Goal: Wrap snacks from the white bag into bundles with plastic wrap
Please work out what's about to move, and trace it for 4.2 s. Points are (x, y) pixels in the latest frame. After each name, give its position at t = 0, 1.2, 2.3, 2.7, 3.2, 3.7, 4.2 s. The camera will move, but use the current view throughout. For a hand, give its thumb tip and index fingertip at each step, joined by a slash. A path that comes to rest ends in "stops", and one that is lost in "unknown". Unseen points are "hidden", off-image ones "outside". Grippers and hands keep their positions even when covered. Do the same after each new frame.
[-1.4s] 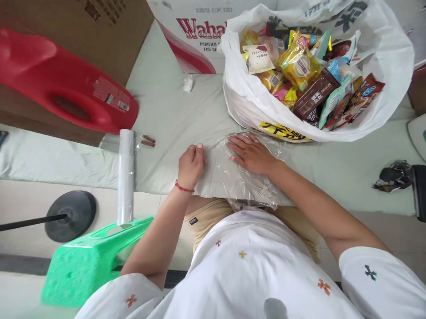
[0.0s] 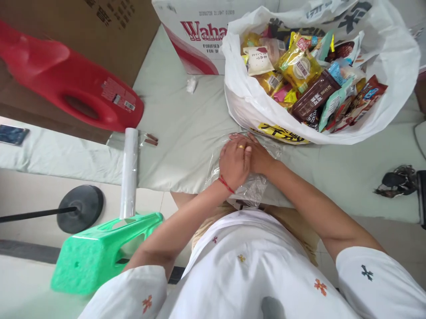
clear plastic wrap sheet: (245, 184) (241, 164) (245, 171) stops
left hand: (248, 149)/(250, 142) (237, 156)/(235, 141) stops
right hand: (234, 155)/(227, 145) (237, 180)/(247, 176) (272, 148)/(281, 154) (287, 160)/(293, 161) (275, 172)/(281, 177) (264, 184)/(274, 180) (280, 196)/(281, 202)

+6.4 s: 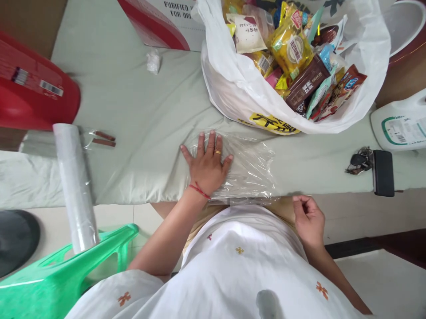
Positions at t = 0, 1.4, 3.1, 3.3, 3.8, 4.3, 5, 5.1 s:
clear plastic wrap sheet: (238, 167) (240, 167) (236, 167) (233, 165) (231, 166) (231, 169) stops
mint green snack packet: (320, 93) (320, 93) hidden (288, 152) (226, 161) (226, 161) (234, 153) (243, 148)
brown cocoa snack packet: (307, 83) (307, 83) hidden hidden (242, 190) (248, 152) (226, 159) (226, 159)
left hand: (231, 156)/(222, 135) (230, 155)/(222, 136) (220, 155)/(220, 137) (220, 153)/(220, 137) (225, 157)/(220, 137) (221, 154)/(221, 137) stops
right hand: (295, 196)/(294, 201) (281, 149)/(278, 144) unknown

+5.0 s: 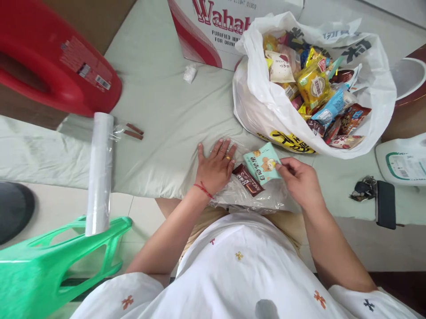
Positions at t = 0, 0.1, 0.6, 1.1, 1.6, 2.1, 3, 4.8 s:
mint green snack packet: (264, 164) (275, 162) (250, 181) (260, 175) (257, 180) (257, 182) (251, 180) (238, 180)
light blue snack packet: (331, 108) (331, 108) (331, 108) (331, 108) (331, 108) (331, 108) (331, 108) (390, 112)
right hand: (277, 165)/(274, 167) (289, 167)/(287, 167) (249, 182)/(254, 176) (260, 174)/(261, 169) (256, 182)/(258, 177) (255, 181)/(256, 175) (257, 172)/(261, 180) (322, 132)/(323, 141)

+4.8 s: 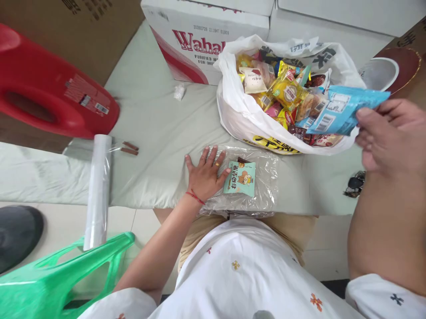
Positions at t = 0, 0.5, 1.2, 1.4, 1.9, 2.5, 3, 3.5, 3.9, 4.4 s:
clear plastic wrap sheet: (234, 182) (232, 181) (233, 182) (232, 180) (230, 181) (246, 175) (254, 173) (249, 178) (250, 178) (246, 178)
mint green snack packet: (240, 178) (240, 178) (240, 178) (240, 178) (226, 184) hidden hidden hidden (230, 174) (230, 175)
light blue snack packet: (346, 110) (238, 181) (239, 177) (239, 177) (240, 174) (243, 175) (243, 172) (242, 173) stops
left hand: (227, 168)/(225, 152) (224, 167)/(225, 153) (224, 167)/(225, 152) (223, 166)/(224, 152) (188, 160)/(187, 153) (230, 174)/(229, 183) (251, 191)/(250, 175) (243, 192)/(250, 179) (243, 193)/(250, 179) (242, 197)/(253, 181)
right hand: (297, 133)/(302, 141) (243, 169)/(252, 177) (268, 168)/(267, 176) (244, 198)/(234, 189) (238, 193)/(231, 179) (240, 193)/(234, 179) (260, 185)/(251, 181) (258, 153)/(256, 157) (257, 154)/(249, 156) (259, 154)/(258, 155)

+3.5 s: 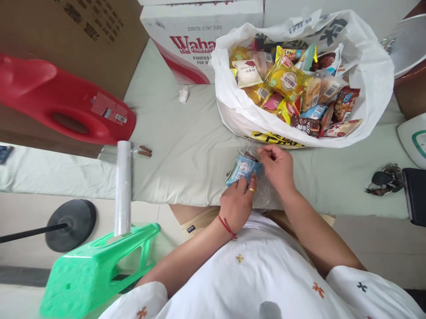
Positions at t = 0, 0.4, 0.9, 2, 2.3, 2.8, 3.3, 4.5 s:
clear plastic wrap sheet: (250, 175) (250, 175) (249, 175) (243, 182) (243, 183) (244, 182) (243, 183) (256, 175)
left hand: (245, 189)/(253, 176) (246, 190)/(253, 175) (245, 194)/(255, 178) (216, 199)/(218, 203) (206, 213)/(206, 222) (213, 201)/(216, 206) (217, 198)/(215, 202) (247, 178)/(254, 172)
right hand: (258, 149)/(256, 153) (253, 151)/(248, 152) (263, 150)/(262, 151) (243, 179)/(235, 171) (244, 179)/(235, 171) (243, 179)/(235, 171) (243, 179)/(235, 172) (292, 161)/(288, 166)

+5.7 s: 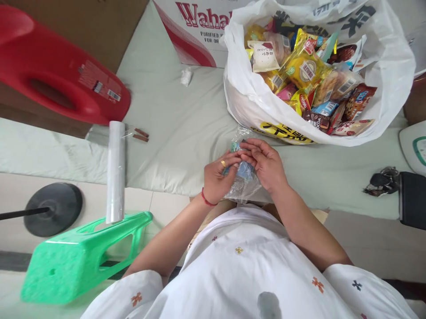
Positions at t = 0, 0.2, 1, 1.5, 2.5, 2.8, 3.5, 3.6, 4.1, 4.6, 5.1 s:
clear plastic wrap sheet: (242, 168) (237, 169) (237, 150) (242, 158) (245, 170) (245, 168) (246, 170) (247, 166) (239, 161) (233, 151) (240, 158)
mint green snack packet: hidden (232, 152) hidden hidden hidden hidden hidden hidden hidden (224, 156) (226, 164)
brown cocoa snack packet: hidden hidden hidden hidden hidden hidden hidden hidden hidden (232, 143) (240, 148)
light blue snack packet: (244, 166) (237, 162) (238, 152) (250, 163) (247, 165) (247, 165) (247, 167) (249, 163) (241, 163) (236, 158) (240, 166)
left hand: (239, 164)/(243, 164) (215, 151)/(216, 149) (236, 127)/(229, 133) (251, 157)/(257, 154) (248, 151)/(258, 152) (254, 177)/(260, 154) (253, 179)/(260, 152) (256, 175)/(261, 154) (250, 184)/(242, 140) unknown
right hand: (249, 146)/(246, 141) (242, 157)/(238, 136) (228, 176)/(218, 172) (233, 194)/(224, 188) (261, 193)/(255, 190) (258, 197)/(246, 191) (267, 189)/(257, 190) (261, 182)/(255, 182) (246, 156)/(249, 163) (243, 158)/(247, 164) (251, 158)/(247, 144)

